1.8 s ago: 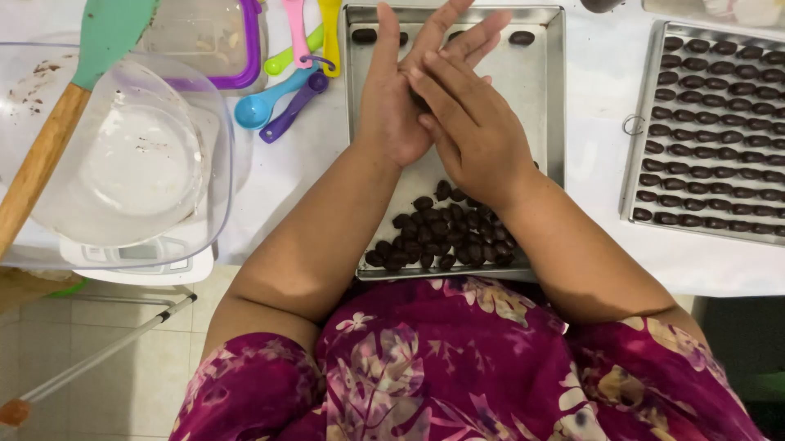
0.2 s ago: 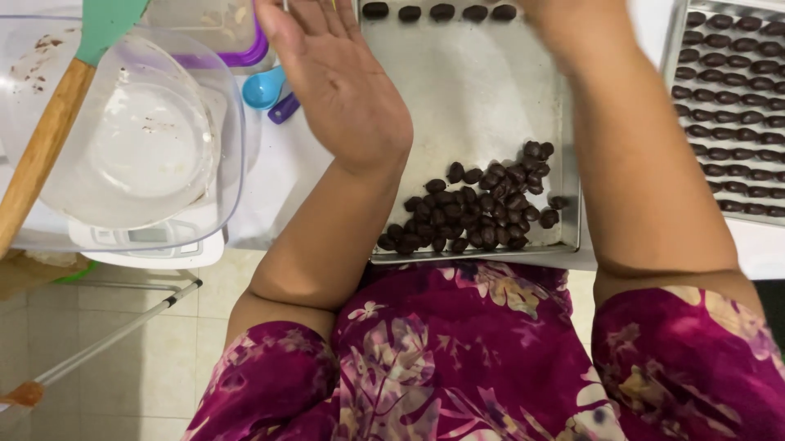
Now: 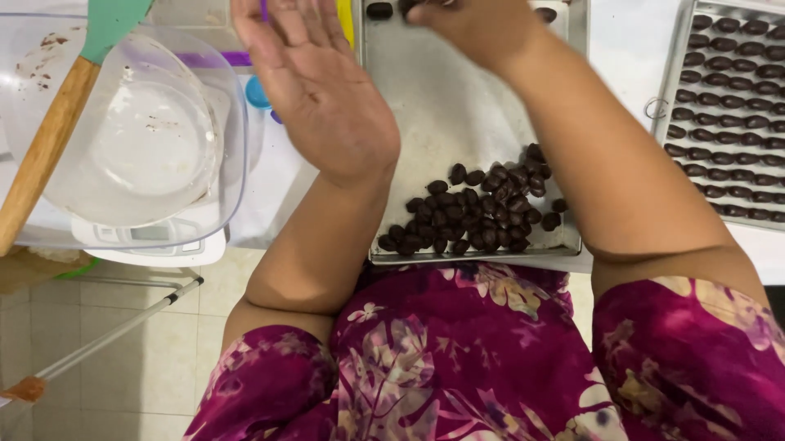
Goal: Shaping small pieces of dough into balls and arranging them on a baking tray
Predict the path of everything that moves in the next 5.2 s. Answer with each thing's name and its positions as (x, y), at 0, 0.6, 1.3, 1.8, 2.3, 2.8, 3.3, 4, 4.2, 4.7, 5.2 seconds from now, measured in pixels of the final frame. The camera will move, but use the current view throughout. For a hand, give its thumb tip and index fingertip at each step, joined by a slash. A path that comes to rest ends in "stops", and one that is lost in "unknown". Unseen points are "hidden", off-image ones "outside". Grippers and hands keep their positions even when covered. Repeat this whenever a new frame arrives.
left hand: (245, 40)/outside (236, 52)/outside (238, 51)/outside (398, 20)/outside (432, 19)/(489, 9) outside (361, 10)/outside (356, 16)/outside (366, 8)/outside (370, 11)/outside (372, 8)/outside
right hand: (404, 20)/(405, 11) (388, 38)/(373, 24) unknown

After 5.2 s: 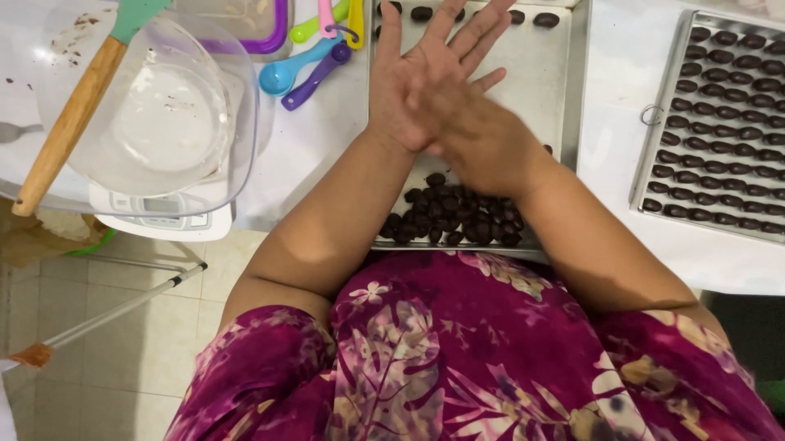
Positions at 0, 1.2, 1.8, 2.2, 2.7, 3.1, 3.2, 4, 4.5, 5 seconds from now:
dark oval dough piece: hidden (414, 96) (422, 31) stops
dark oval dough piece: hidden hidden hidden hidden (476, 173) (484, 119) stops
left hand: (380, 3)/outside (333, 29)/outside (262, 29)/outside (269, 27)/outside (308, 20)/outside outside (378, 0)/outside (387, 45)/(393, 15) (390, 42)/(397, 18) (386, 15)/(389, 6)
right hand: (435, 129)/(417, 101) (429, 99)/(415, 73) (425, 34)/(420, 25) (420, 34)/(417, 19) (476, 182)/(467, 173) (485, 121)/(473, 120) (477, 94)/(466, 100) (430, 40)/(427, 26) (435, 34)/(430, 21) (482, 126)/(482, 119)

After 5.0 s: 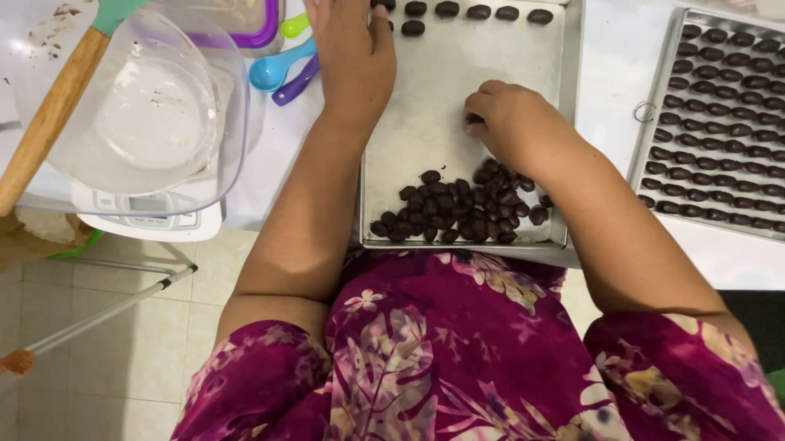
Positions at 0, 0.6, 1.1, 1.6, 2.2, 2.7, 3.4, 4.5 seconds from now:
left hand: (374, 12)/(378, 2) outside outside outside outside outside (382, 3)/outside outside
right hand: (473, 125)/(472, 118) (432, 132)/(427, 78) (435, 156)/(425, 100) (442, 136)/(431, 77) (428, 148)/(420, 96) (443, 134)/(437, 86) (421, 168)/(411, 117) (433, 140)/(427, 90)

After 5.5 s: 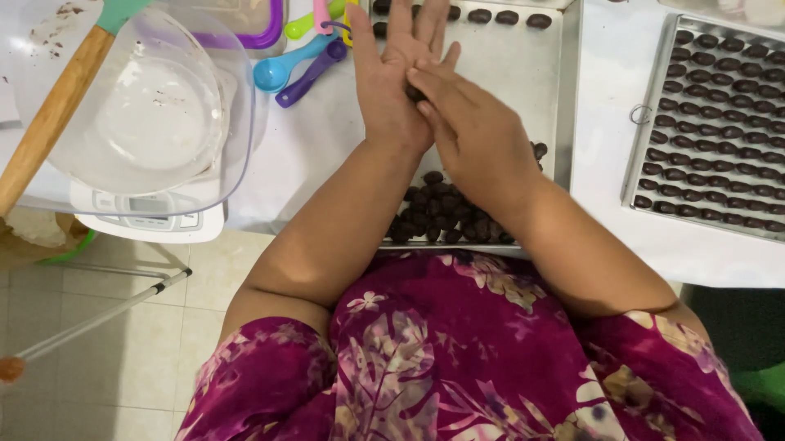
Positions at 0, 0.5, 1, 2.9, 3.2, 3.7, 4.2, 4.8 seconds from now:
dark oval dough piece: (415, 92) (459, 24) (448, 34) (454, 31) stops
dark oval dough piece: hidden hidden hidden hidden hidden hidden (530, 158) (545, 130)
left hand: (347, 17)/outside (293, 16)/outside (320, 10)/outside unknown
right hand: (428, 105)/(413, 68) (463, 34)/(450, 11) (456, 41)/(446, 21) (565, 123)/(525, 100) (544, 178)/(515, 152) (555, 179)/(516, 150) (553, 168)/(521, 153) (541, 140)/(530, 128)

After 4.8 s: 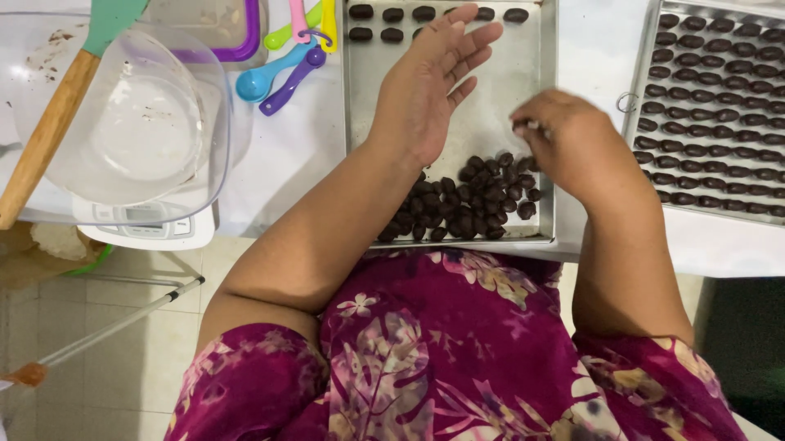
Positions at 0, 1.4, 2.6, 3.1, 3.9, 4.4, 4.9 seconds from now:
dark oval dough piece: (525, 125) hidden hidden hidden (448, 85) (422, 59) (449, 43)
left hand: (458, 34)/(475, 14) (470, 102)/(514, 35) outside/(491, 30) (372, 150)/(340, 63) outside/(451, 33) outside (292, 13)/outside
right hand: (522, 135)/(511, 124) (397, 187)/(341, 71) unknown

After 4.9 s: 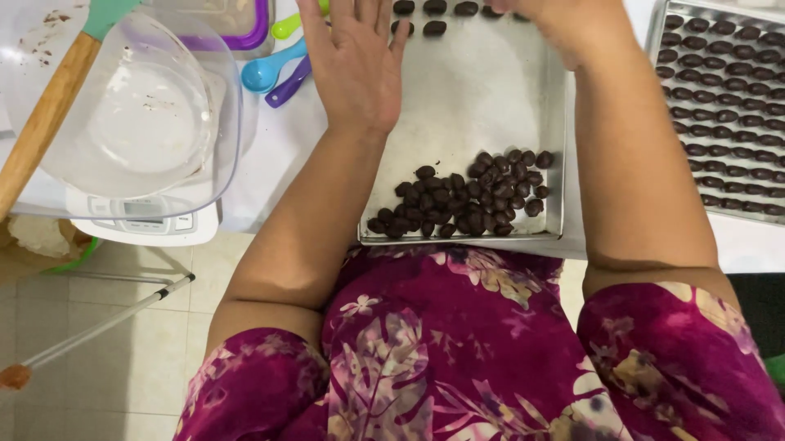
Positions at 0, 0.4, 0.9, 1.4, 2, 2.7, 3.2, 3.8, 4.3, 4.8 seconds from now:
dark oval dough piece: (545, 159) (545, 159) (545, 159) (539, 159) hidden hidden hidden hidden (465, 93) (466, 90)
left hand: (300, 2)/outside (309, 9)/outside (314, 6)/outside outside (422, 101)/(452, 44) (370, 23)/outside (433, 107)/(461, 3) (433, 9)/(517, 2) outside outside/(507, 5)
right hand: (492, 5)/(503, 3) (471, 36)/(461, 25) (521, 38)/(506, 32) (570, 169)/(550, 163) (472, 121)/(453, 53) (417, 191)/(382, 64) (517, 111)/(569, 44) (546, 93)/(563, 15) (518, 35)/outside (470, 116)/(448, 73)

